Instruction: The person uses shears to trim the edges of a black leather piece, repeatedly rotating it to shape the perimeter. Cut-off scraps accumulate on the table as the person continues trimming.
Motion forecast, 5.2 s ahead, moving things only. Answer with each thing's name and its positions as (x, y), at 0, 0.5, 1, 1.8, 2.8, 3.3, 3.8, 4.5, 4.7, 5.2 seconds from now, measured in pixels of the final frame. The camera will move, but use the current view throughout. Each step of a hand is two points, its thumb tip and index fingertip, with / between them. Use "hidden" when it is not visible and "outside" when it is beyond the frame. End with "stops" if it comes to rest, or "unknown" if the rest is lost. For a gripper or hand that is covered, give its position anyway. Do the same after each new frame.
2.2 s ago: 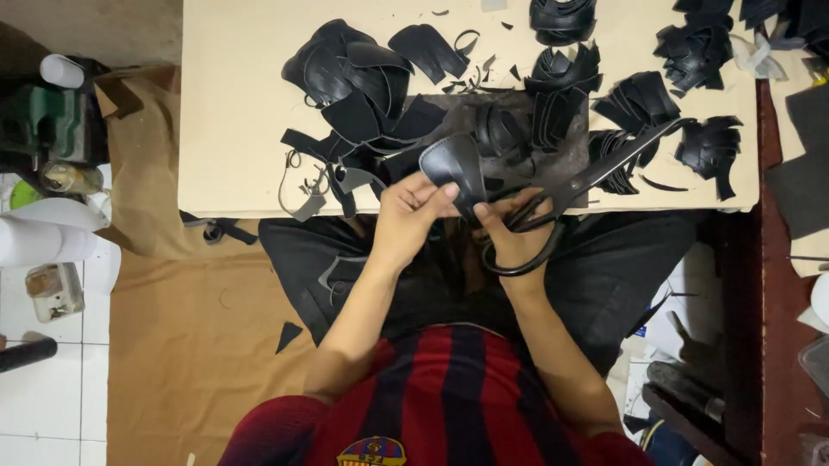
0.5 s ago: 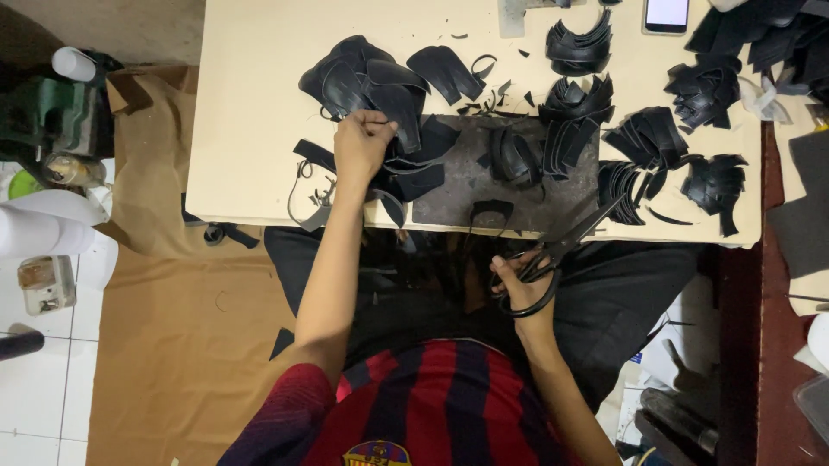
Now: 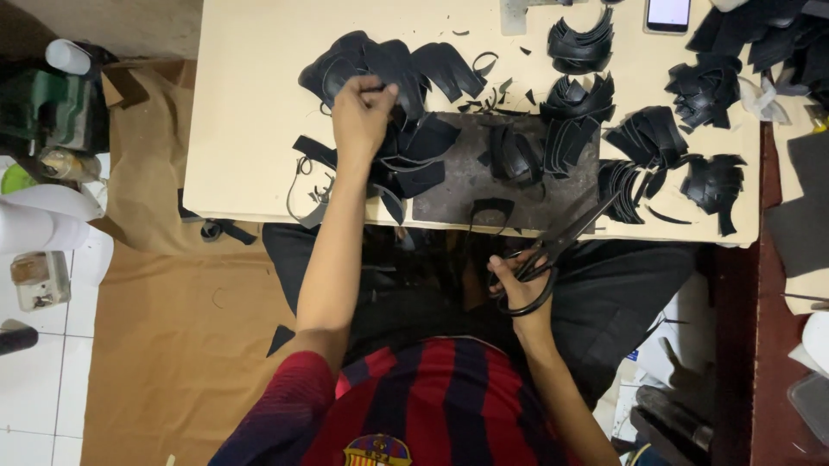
large black shears: (554, 250) (531, 241) (481, 245) (461, 226) (513, 199) (512, 220) (480, 262) (491, 263) stops
black stitched leather piece: (396, 78) (409, 90) stops
black stitched leather piece: hidden (403, 131) (392, 83) (387, 127) (442, 185) (429, 146) (441, 142) (452, 160) (450, 165) (458, 187)
bunch of black leather pieces: (414, 155) (412, 175) (423, 176) (428, 196) (428, 162) stops
left hand: (393, 87)/(381, 85) (407, 161)/(395, 155) (411, 118)/(417, 109) (421, 124)/(411, 112) (467, 219)/(458, 189) (447, 195)/(443, 169) (465, 203)/(453, 158) (477, 213)/(462, 163) (475, 214)/(455, 160) (479, 218)/(462, 162)
right hand: (494, 258)/(513, 257) (498, 256)/(507, 260) (468, 261)/(461, 254) (487, 232)/(438, 253) (460, 234)/(476, 219) (498, 252)/(485, 230) (496, 314)/(456, 279) (514, 311)/(466, 291) (505, 316)/(473, 308) (522, 317)/(460, 282)

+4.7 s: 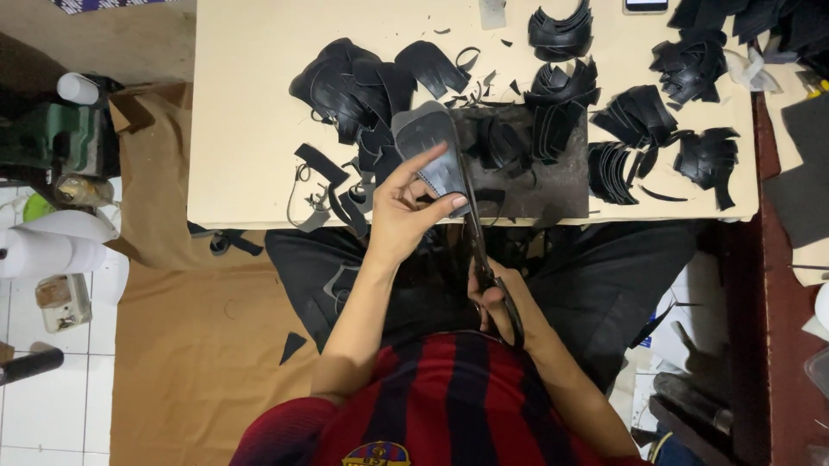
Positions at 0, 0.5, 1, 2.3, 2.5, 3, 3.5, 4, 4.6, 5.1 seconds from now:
large black shears: (479, 251) (481, 252) (479, 257) (489, 255) (484, 256) (488, 257) (478, 266) (482, 271) (487, 272) (497, 256)
black stitched leather piece: (431, 154) (439, 174) (441, 179) (446, 214) (445, 202) (447, 205) (431, 213) (429, 222) (434, 231) (440, 181)
left hand: (459, 201)/(436, 149) (462, 203)/(441, 149) (457, 202)/(434, 142) (455, 212)/(447, 157) (441, 175)/(442, 174) (449, 185)/(446, 184) (450, 206)/(439, 190) (456, 216)/(442, 195) (466, 230)/(454, 209) (348, 124)/(404, 100)
right hand: (493, 297)/(466, 295) (510, 297)/(453, 271) (507, 302)/(457, 297) (537, 303)/(464, 288) (523, 304)/(462, 288) (537, 307)/(452, 279) (498, 309)/(456, 300) (521, 336)/(465, 304) (533, 314)/(464, 318) (551, 299)/(482, 300)

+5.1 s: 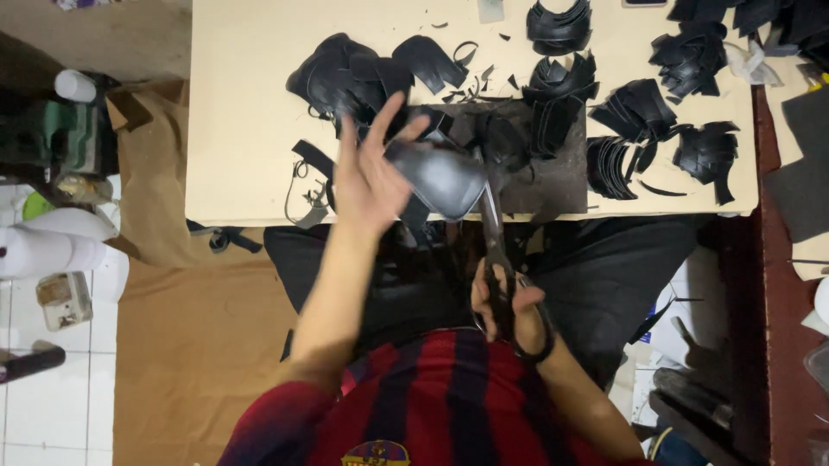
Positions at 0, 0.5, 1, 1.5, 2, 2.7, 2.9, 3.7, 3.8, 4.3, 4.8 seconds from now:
large black shears: (496, 252) (483, 243) (482, 259) (480, 261) (477, 262) (478, 241) (477, 237) (522, 187) (522, 188) (495, 247) (548, 197)
black stitched leather piece: (438, 177) (435, 172) (434, 169) (439, 177) (438, 189) (450, 187) (446, 185) (391, 139) (366, 110) (356, 98) (356, 98)
bunch of black leather pieces: (400, 144) (400, 144) (400, 144) (400, 144) (400, 144) (400, 144) (400, 144) (400, 144) (400, 144) (421, 147) (446, 226)
left hand: (345, 120)/(401, 95) (474, 194)/(452, 155) (462, 189)/(450, 142) (472, 209)/(457, 144) (457, 202)/(446, 148) (454, 183)/(448, 136) (453, 183)/(447, 139) (376, 132)/(375, 128) (349, 98)/(341, 92) (436, 170)/(415, 144) (429, 298)/(447, 266)
right hand: (550, 295)/(481, 296) (497, 264)/(446, 281) (542, 301)/(467, 301) (498, 306)/(453, 291) (516, 307)/(455, 285) (452, 289)/(448, 274) (474, 266)/(443, 254) (517, 200)/(497, 225) (517, 210)/(498, 228) (474, 286)/(493, 248) (485, 279)/(503, 210)

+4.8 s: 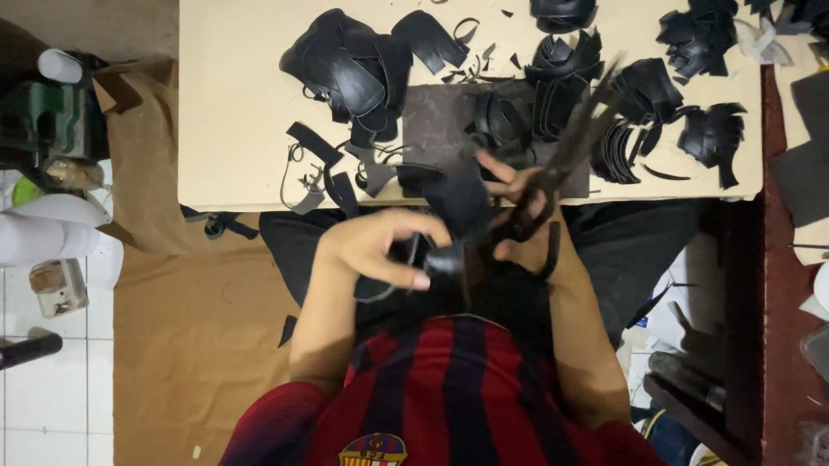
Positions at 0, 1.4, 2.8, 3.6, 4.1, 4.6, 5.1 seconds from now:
large black shears: (551, 179) (479, 251) (479, 179) (532, 186) (474, 258) stops
black stitched leather piece: hidden hidden hidden (429, 142) (423, 153) (427, 152) (428, 169)
bunch of black leather pieces: (447, 207) (398, 217) (423, 90) stops
left hand: (428, 283)/(446, 250) (417, 194)/(423, 174) (434, 155)/(413, 100) (462, 195)/(462, 161) (451, 217)/(434, 152) (455, 213)/(437, 150) (452, 203)/(429, 140)
right hand: (486, 264)/(504, 192) (496, 282)/(476, 288) (478, 185)/(467, 207) (464, 224)/(482, 206) (494, 312)/(451, 269) (486, 312)/(450, 290) (526, 306)/(447, 270)

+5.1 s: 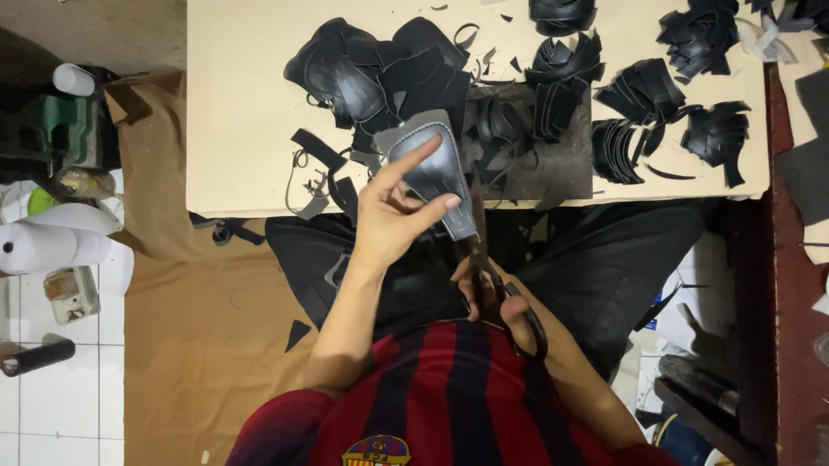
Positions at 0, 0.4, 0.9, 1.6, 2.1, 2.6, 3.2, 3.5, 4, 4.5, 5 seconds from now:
large black shears: (478, 254) (480, 259) (490, 263) (485, 260) (489, 253) (488, 271) (490, 270) (494, 276) (493, 264) (521, 243) (561, 199)
black stitched leather piece: (430, 170) (432, 174) (441, 190) (431, 184) (451, 192) (434, 195) (437, 212) (430, 215) (418, 187) (403, 182) (445, 222)
left hand: (455, 203)/(431, 140) (457, 210)/(428, 146) (460, 213)/(440, 157) (419, 167)/(395, 113) (467, 181)/(457, 181) (455, 192)/(439, 188) (466, 221)/(446, 210) (459, 202)/(448, 192) (400, 122)/(434, 116) (403, 148)/(392, 140) (421, 168)/(439, 128)
right hand: (531, 305)/(451, 271) (529, 306)/(461, 290) (497, 303)/(451, 273) (516, 303)/(476, 297) (522, 312)/(462, 287) (519, 318)/(468, 320) (531, 322)/(481, 326) (535, 321)/(492, 331) (551, 312)/(489, 306) (551, 283)/(490, 277) (467, 242)/(507, 226)

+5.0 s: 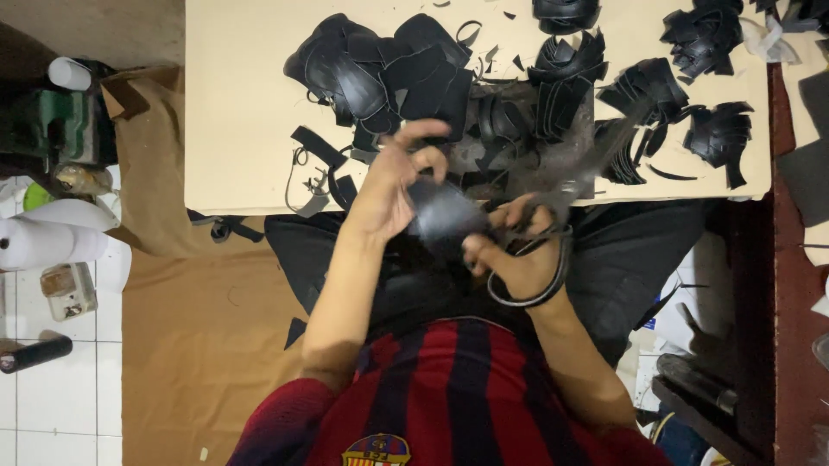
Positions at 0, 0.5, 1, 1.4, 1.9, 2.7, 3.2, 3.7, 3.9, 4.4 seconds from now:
large black shears: (563, 197) (568, 196) (477, 262) (479, 241) (481, 252) (485, 256) stops
black stitched leather piece: (447, 220) (390, 134) (407, 130) (437, 171) (436, 167) (442, 175) (445, 186) (451, 204) (450, 207) (460, 214)
left hand: (422, 166)/(441, 124) (422, 150)/(414, 127) (442, 152)/(424, 111) (466, 198)/(450, 156) (468, 199)/(450, 141) (463, 195)/(448, 124) (466, 206)/(455, 133) (462, 192)/(455, 140) (460, 195)/(450, 141) (464, 205)/(455, 159)
right hand: (469, 240)/(510, 224) (505, 213)/(526, 212) (487, 297)/(449, 282) (525, 284)/(443, 256) (539, 299)/(455, 275) (527, 289)/(453, 290) (528, 286)/(461, 273) (510, 284)/(452, 254) (499, 288)/(459, 266) (502, 279)/(468, 286)

